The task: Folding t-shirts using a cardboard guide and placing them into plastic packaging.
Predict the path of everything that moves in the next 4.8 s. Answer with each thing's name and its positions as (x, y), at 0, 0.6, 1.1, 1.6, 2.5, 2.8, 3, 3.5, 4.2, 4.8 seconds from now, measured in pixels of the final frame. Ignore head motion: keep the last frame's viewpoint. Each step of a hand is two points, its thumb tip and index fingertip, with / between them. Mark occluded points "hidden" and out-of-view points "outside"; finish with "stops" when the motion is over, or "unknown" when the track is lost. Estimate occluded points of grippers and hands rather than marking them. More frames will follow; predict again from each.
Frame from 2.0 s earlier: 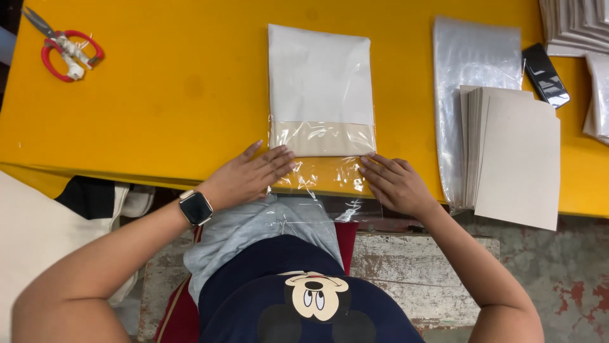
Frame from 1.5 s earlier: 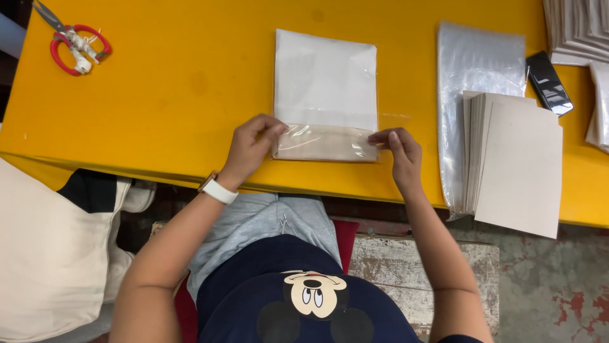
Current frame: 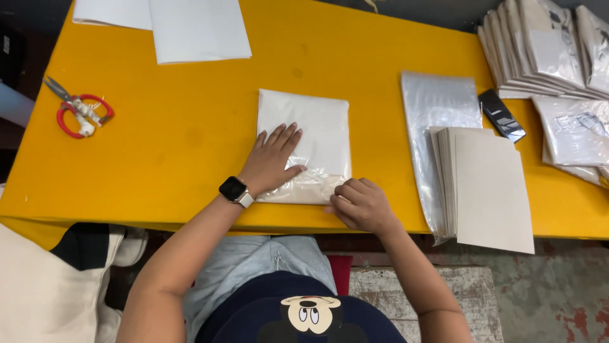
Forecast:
folded t-shirt in clear plastic bag: (304, 148) (303, 147) (301, 146) (300, 144) (299, 146) (299, 139) (308, 116) (298, 146) (303, 143) (525, 112)
left hand: (304, 168)/(300, 132) (307, 173)/(305, 123) (272, 99)/(256, 73) (297, 171)/(282, 136) (296, 135)/(287, 111) (266, 116)/(246, 108) (273, 99)/(253, 83) (261, 128)/(261, 104) (273, 139)/(264, 112) (265, 172)/(264, 145)
right hand: (339, 193)/(341, 193) (309, 137)/(303, 115) (364, 123)/(357, 114) (345, 148)/(355, 158) (300, 130)/(295, 109) (339, 110)/(351, 115) (356, 102)/(363, 94) (357, 139)/(358, 119) (356, 148)/(358, 159) (573, 157)/(580, 145)

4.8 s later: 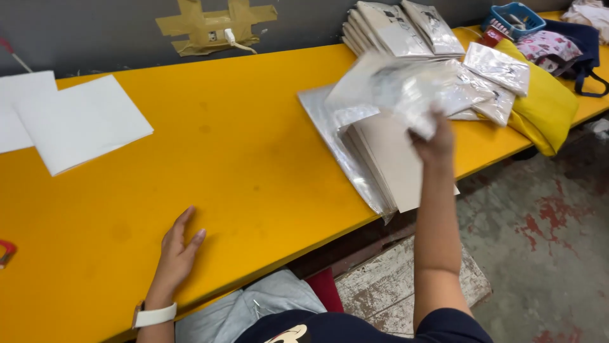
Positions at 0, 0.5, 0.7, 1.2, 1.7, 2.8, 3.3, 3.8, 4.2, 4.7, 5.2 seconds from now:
folded t-shirt in clear plastic bag: (395, 91) (443, 88) stops
cream t-shirt: outside outside outside outside outside outside outside (133, 183) (201, 148) (221, 142) (213, 147)
left hand: (202, 232)/(192, 208) (196, 240)/(196, 223) (107, 286)/(103, 270) outside outside unknown
right hand: (432, 112)/(435, 101) (405, 147)/(413, 146) (272, 188)/(267, 178) outside outside outside outside (293, 189)/(286, 179) (355, 195)/(352, 189) (350, 195)/(344, 193) (345, 189)/(339, 189)

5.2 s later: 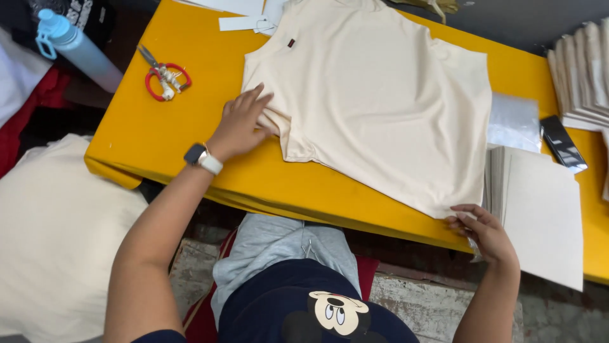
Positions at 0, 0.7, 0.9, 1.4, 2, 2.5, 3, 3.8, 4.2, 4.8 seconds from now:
cream t-shirt: (366, 100) (355, 149) (350, 147) (341, 146) (342, 130) (338, 120) (334, 108) (351, 138) (348, 142) (331, 106)
left hand: (275, 134)/(272, 95) (233, 237)/(237, 220) (226, 146)/(205, 132) (273, 29)/(268, 20) outside (267, 44)/(268, 22) (245, 79)/(240, 77) (222, 177)/(205, 163) (226, 48)/(227, 51) (232, 39)/(225, 34)
right hand: (462, 214)/(453, 209) (494, 248)/(485, 243) (442, 217)/(445, 203) (456, 98)/(457, 89) (479, 52)/(485, 52) (445, 156)/(455, 136) (453, 226)/(479, 238) (481, 251)/(505, 243) (355, 92)/(352, 83) outside

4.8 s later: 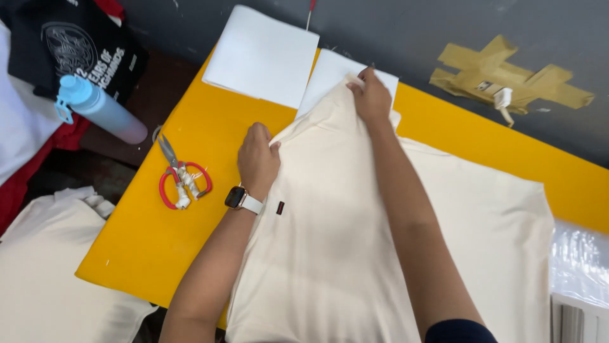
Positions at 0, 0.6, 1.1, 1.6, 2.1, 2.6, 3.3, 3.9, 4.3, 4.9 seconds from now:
cream t-shirt: (381, 238) (373, 239) (377, 241) (376, 244) (390, 256) (390, 256) (390, 256) (390, 256) (397, 281) (388, 267)
left hand: (275, 144)/(267, 140) (289, 151)/(300, 136) (277, 140)/(279, 128) (285, 147)/(287, 129) (286, 124)/(292, 112) (248, 241)/(261, 213) (183, 318)/(177, 317) outside/(210, 342) (242, 314)/(243, 276) (277, 181)/(273, 156)
right hand: (359, 82)/(362, 79) (390, 106)/(396, 95) (318, 102)/(316, 102) (326, 123)/(317, 111) (496, 231)/(516, 219) outside/(495, 336) (320, 319)/(310, 303) outside/(244, 316) outside outside

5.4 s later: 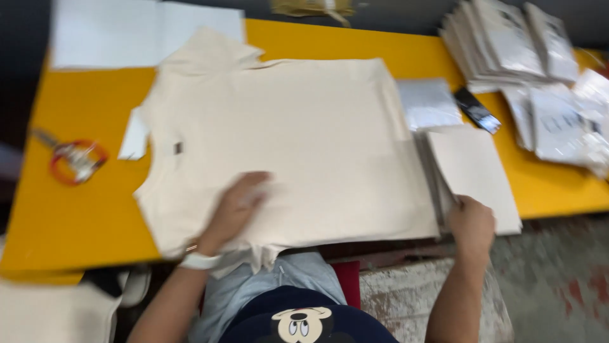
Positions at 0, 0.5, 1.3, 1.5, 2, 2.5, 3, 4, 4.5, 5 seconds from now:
cream t-shirt: (285, 152) (285, 152) (285, 152) (285, 152) (285, 152) (285, 152) (282, 150) (293, 130) (295, 131) (290, 134)
grey cardboard sheet: (473, 176) (270, 214) (213, 150) (213, 152) (210, 152) (207, 154) (204, 153) (220, 133) (213, 131) (212, 124)
left hand: (260, 192)/(264, 174) (197, 201)/(197, 180) (133, 154)/(133, 150) (136, 156)/(137, 158) (138, 162)/(136, 160) (160, 297)/(160, 298) (217, 268)/(212, 243) (183, 114)/(188, 124) (178, 124)/(171, 131) (184, 118)/(174, 122)
right hand: (457, 209)/(450, 199) (282, 187)/(271, 154) (189, 162)/(172, 132) (187, 191)/(168, 164) (192, 194)/(169, 166) (192, 194)/(168, 167) (192, 193)/(168, 166) (214, 185)/(188, 167) (244, 177)/(220, 160) (347, 243)/(358, 211)

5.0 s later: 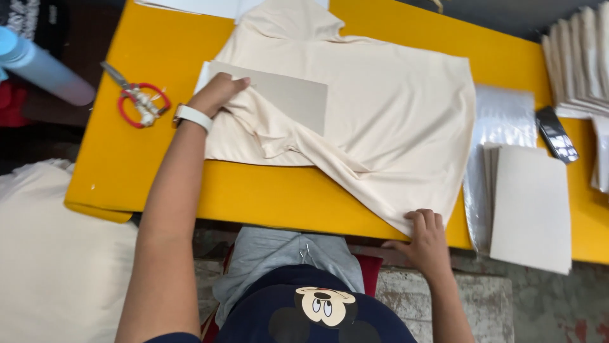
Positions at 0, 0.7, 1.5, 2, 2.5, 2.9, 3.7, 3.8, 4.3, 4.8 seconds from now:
cream t-shirt: (352, 119) (344, 101) (353, 108) (348, 120) (348, 114) (345, 102) (334, 122) (340, 124) (337, 133) (332, 128)
left hand: (250, 81)/(237, 82) (243, 84)/(235, 87) (250, 89)/(239, 91) (228, 91)/(223, 80) (189, 139)/(161, 128) (254, 103)/(253, 83) (254, 97)/(250, 82) (236, 80)/(239, 76) (266, 95)/(259, 69) (281, 111)/(265, 82)
right hand: (386, 246)/(405, 216) (460, 153)/(461, 152) (294, 137)/(286, 130) (258, 129)/(238, 123) (258, 126)/(242, 124) (265, 89)/(256, 89) (250, 176)/(264, 172) (245, 179)/(262, 175) (246, 190)/(261, 179) (440, 127)/(429, 120)

